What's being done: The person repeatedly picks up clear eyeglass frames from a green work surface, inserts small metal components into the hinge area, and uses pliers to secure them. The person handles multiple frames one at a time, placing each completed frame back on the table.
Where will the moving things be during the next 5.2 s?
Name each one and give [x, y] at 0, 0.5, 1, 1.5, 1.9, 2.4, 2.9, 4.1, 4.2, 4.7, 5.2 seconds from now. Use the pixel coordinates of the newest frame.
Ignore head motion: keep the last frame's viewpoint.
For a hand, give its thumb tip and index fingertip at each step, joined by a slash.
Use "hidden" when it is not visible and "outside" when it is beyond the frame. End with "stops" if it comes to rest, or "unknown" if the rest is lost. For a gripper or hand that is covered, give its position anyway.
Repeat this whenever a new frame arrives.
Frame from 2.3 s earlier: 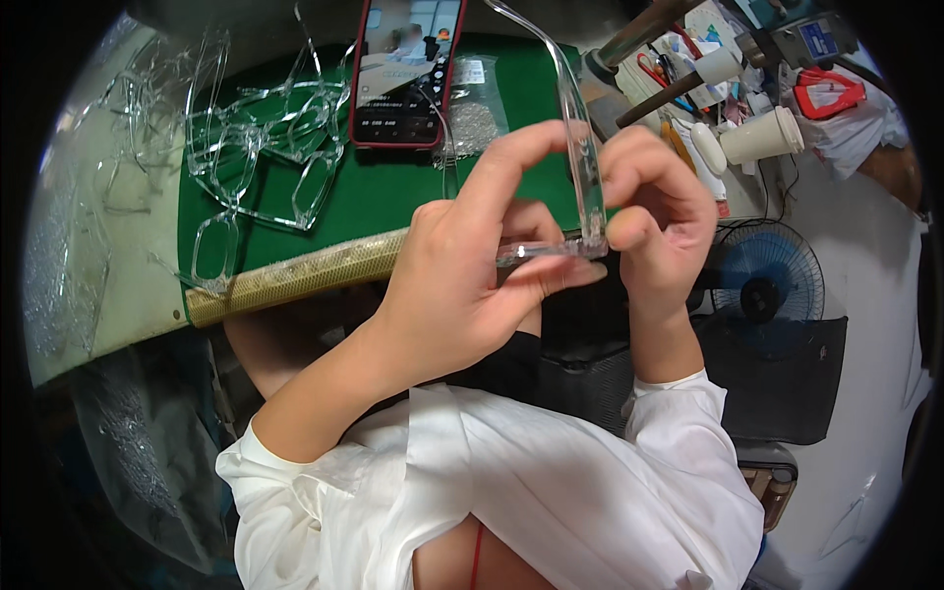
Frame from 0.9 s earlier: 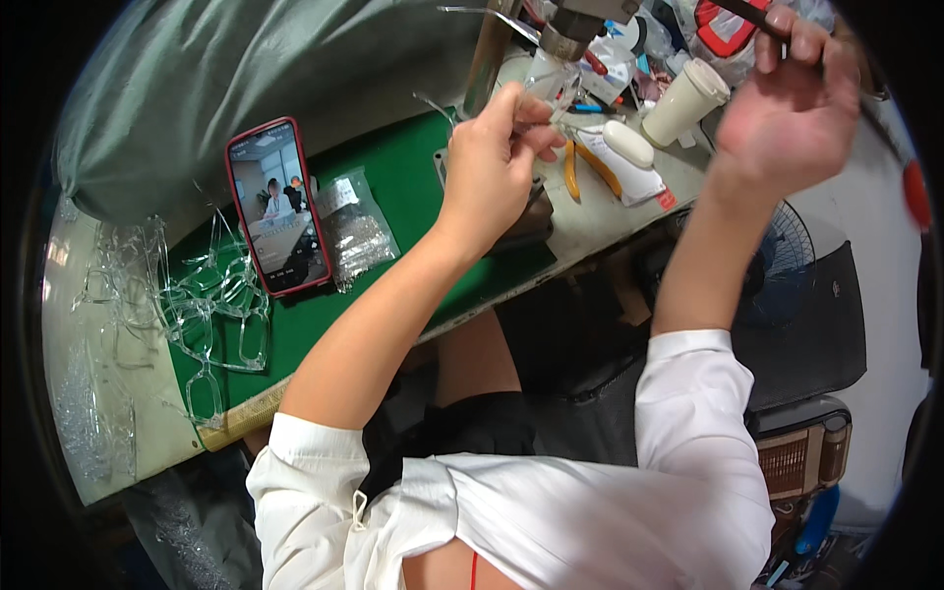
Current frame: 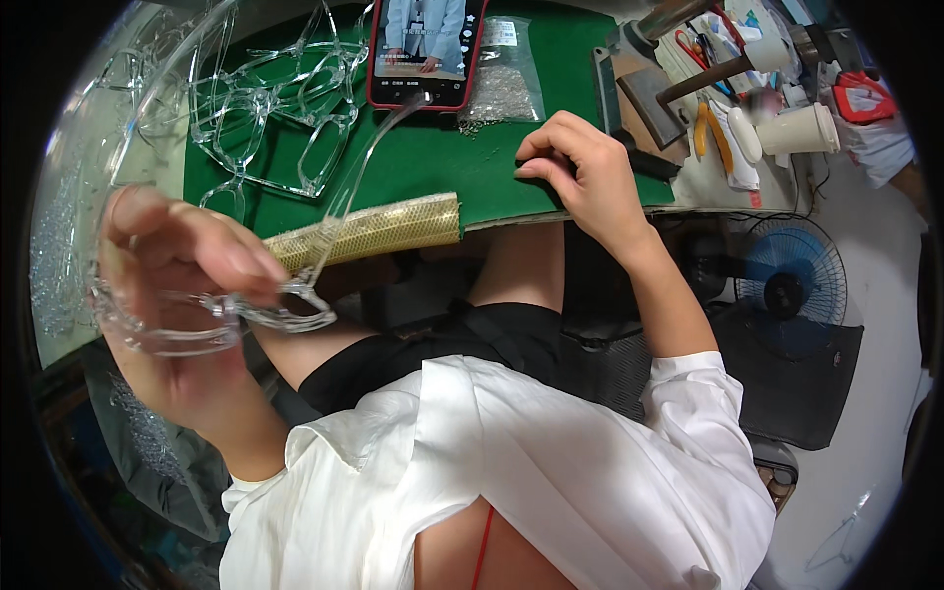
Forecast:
clear eyeglass frame: [221, 307] [248, 293] [435, 270] [463, 258] [576, 266] [583, 262] [585, 264] [583, 249] [586, 247] [643, 184] [757, 105]
left hand: [122, 304]/[169, 161] [170, 354]/[268, 77] [428, 297]/[384, 33] [510, 277]/[452, 86] [631, 306]/[581, 122] [635, 307]/[582, 121] [638, 303]/[588, 130] [643, 291]/[591, 122] [645, 291]/[592, 117] [691, 214]/[624, 64] [698, 128]/[687, 116]
right hand: [526, 167]/[535, 156] [519, 158]/[530, 151] [525, 151]/[540, 148] [518, 159]/[537, 152] [620, 254]/[629, 197] [603, 242]/[623, 200] [609, 232]/[630, 200] [612, 220]/[633, 191] [611, 217]/[638, 186] [679, 174]/[644, 152] [770, 90]/[747, 81]

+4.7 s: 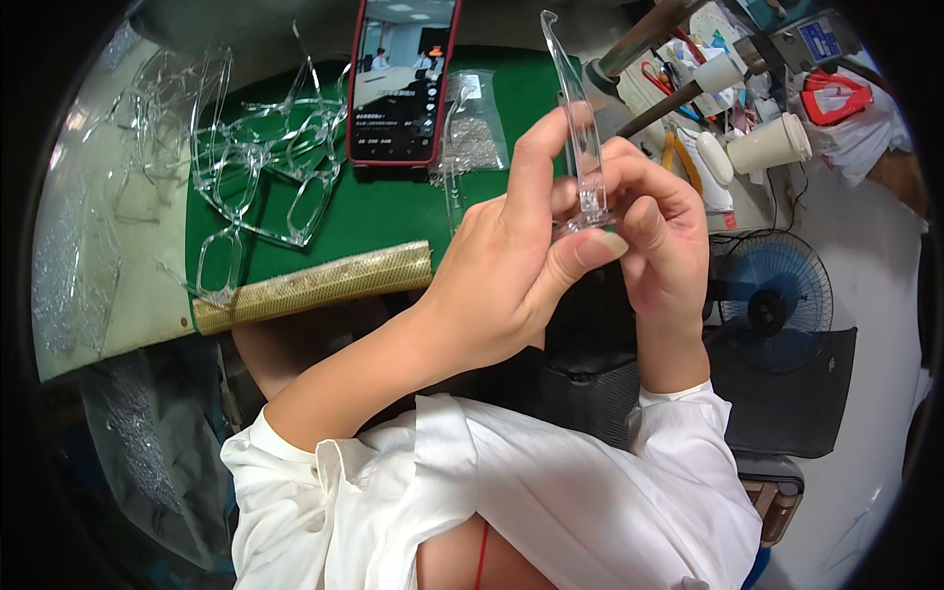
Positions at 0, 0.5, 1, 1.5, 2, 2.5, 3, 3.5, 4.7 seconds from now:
clear eyeglass frame: [572, 221] [701, 128] [721, 106] [708, 103] [188, 394] [100, 331] [85, 303] hidden hidden
clear eyeglass frame: hidden hidden hidden hidden hidden hidden hidden [113, 64] [256, 343]
left hand: [624, 242]/[563, 110] [654, 159]/[642, 148] [697, 129]/[668, 128] [695, 135]/[668, 135] [197, 400]/[233, 346] [93, 339]/[111, 326] [182, 109]/[186, 78] [118, 77]/[125, 54] [250, 387]/[226, 156]
right hand: [614, 207]/[585, 190] [719, 110]/[698, 105] [782, 91]/[771, 71] unknown

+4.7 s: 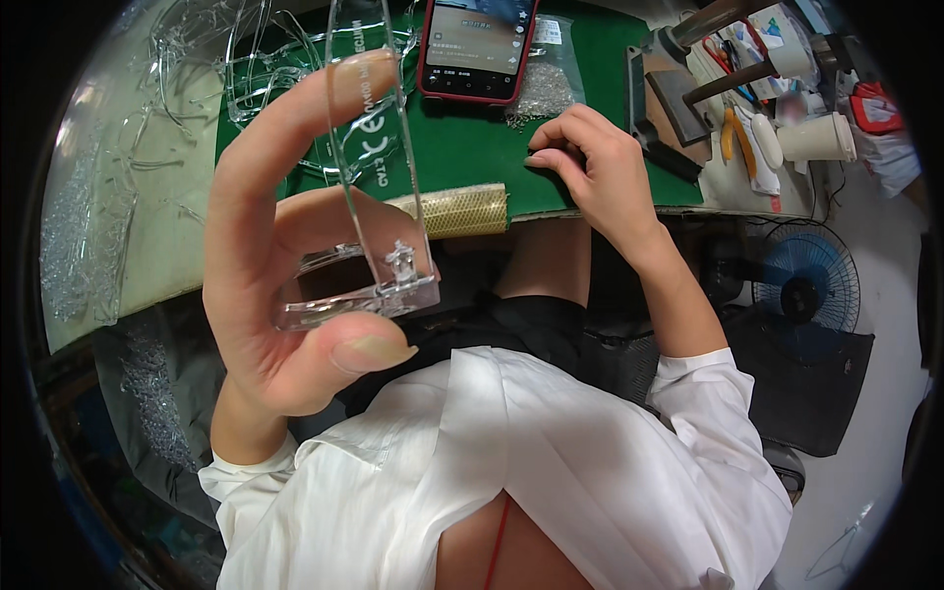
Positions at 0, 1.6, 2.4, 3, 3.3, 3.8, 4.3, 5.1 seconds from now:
clear eyeglass frame: [354, 288] [614, 242] [622, 240] [623, 235] [626, 241] [629, 240] [695, 153] [757, 71]
left hand: [385, 356]/[302, 55] [641, 273]/[648, 141] [658, 286]/[662, 151] [659, 277]/[663, 156] [657, 275]/[666, 152] [664, 281]/[670, 160] [709, 170]/[717, 77] [757, 96]/[754, 88]
right hand: [541, 156]/[547, 147] [666, 212]/[688, 197] [677, 230]/[691, 197] [675, 224]/[687, 192] [673, 236]/[691, 197] [676, 255]/[700, 206] [734, 163]/[720, 123] unknown

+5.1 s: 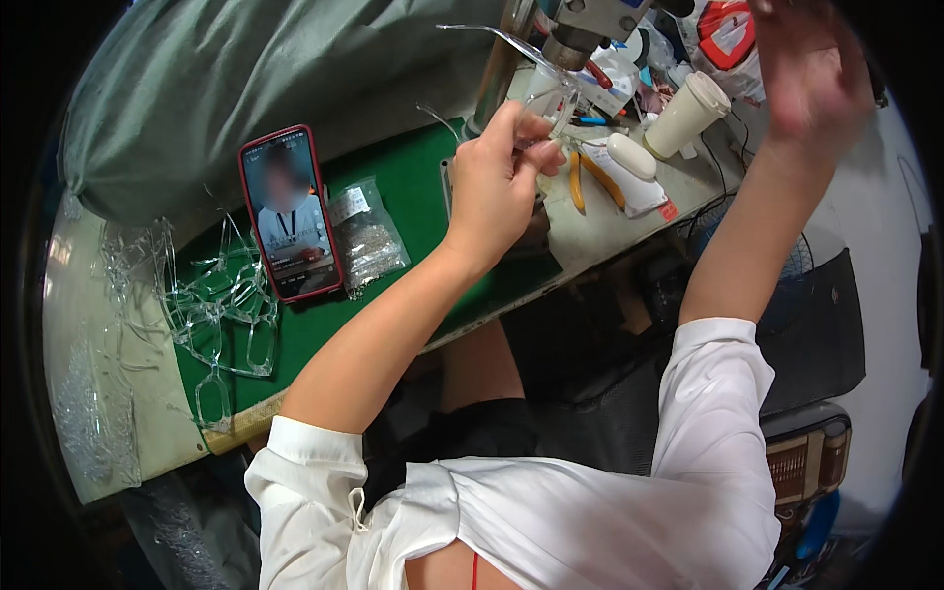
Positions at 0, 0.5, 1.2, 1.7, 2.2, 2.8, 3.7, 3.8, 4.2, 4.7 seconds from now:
clear eyeglass frame: [538, 118] [479, 160] [214, 466] [232, 458] [257, 440] [408, 377] [438, 370] stops
left hand: [550, 144]/[543, 138] [496, 183]/[492, 138] [141, 419]/[121, 379] [237, 453]/[206, 343] [227, 460]/[204, 329] [439, 397]/[396, 279] [469, 385]/[417, 276] [467, 384]/[414, 276] [463, 381]/[409, 275] [462, 390]/[416, 278]

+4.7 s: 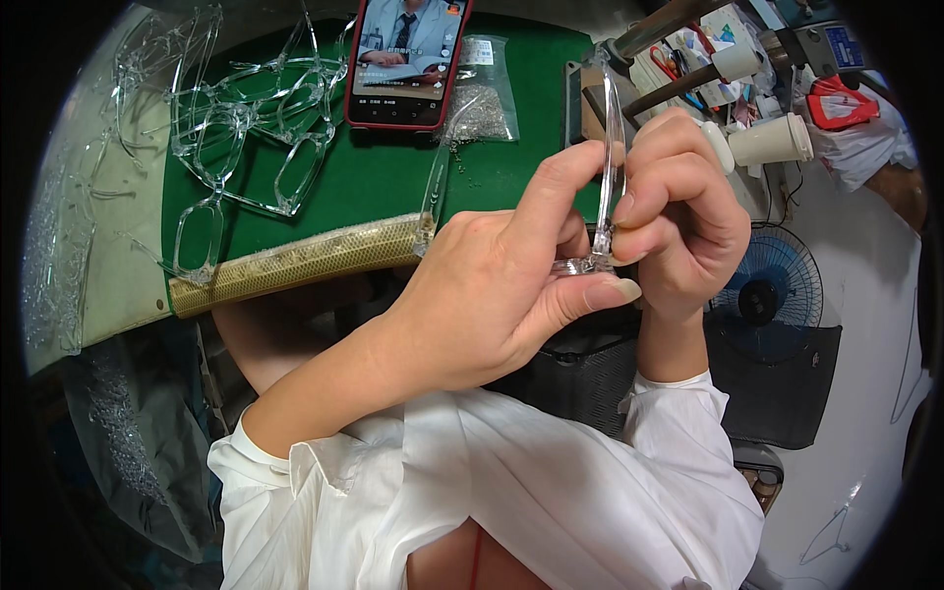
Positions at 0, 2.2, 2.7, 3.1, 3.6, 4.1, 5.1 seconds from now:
clear eyeglass frame: [575, 264] [716, 82] [714, 73] [76, 406] [79, 343] [72, 381] [74, 294]
left hand: [618, 292]/[586, 148] [704, 104]/[675, 101] [702, 100]/[677, 98] [62, 425]/[77, 407] [62, 355]/[69, 339] [61, 387]/[72, 377] [76, 330]/[83, 327]

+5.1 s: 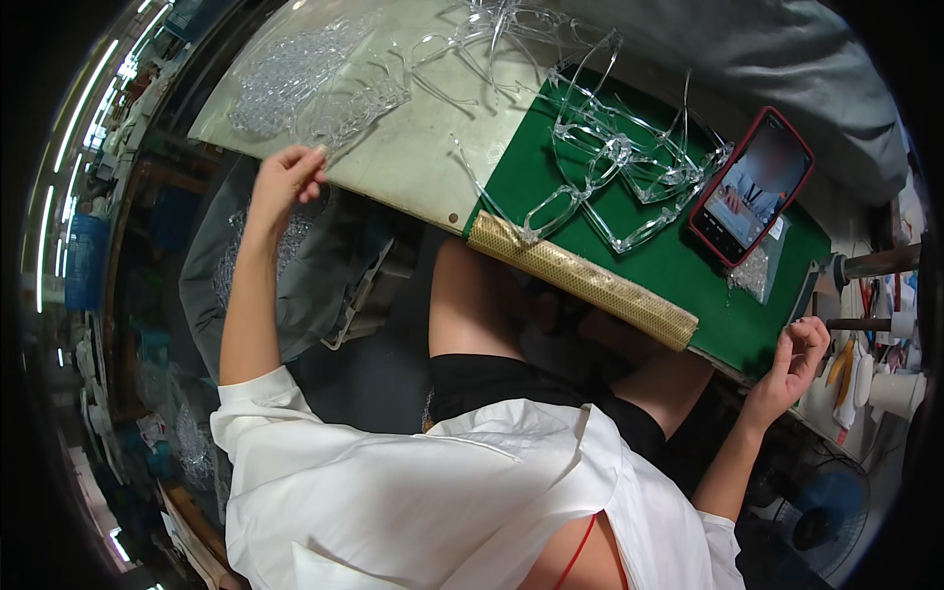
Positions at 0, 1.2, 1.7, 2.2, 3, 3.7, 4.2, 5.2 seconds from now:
clear eyeglass frame: hidden [539, 8] outside [614, 283] [701, 361] [704, 366] [721, 393] [748, 399]
left hand: [319, 155]/[322, 159] outside outside [637, 265]/[641, 191] [732, 385]/[728, 246] [750, 425]/[719, 230] [728, 438]/[785, 314] [746, 426]/[801, 344]
right hand: [786, 332]/[794, 326] [784, 347]/[791, 343] [739, 327]/[741, 306] [734, 327]/[740, 316] [735, 334]/[741, 322] [731, 317]/[738, 320] [778, 345]/[777, 348] [784, 402]/[799, 394]

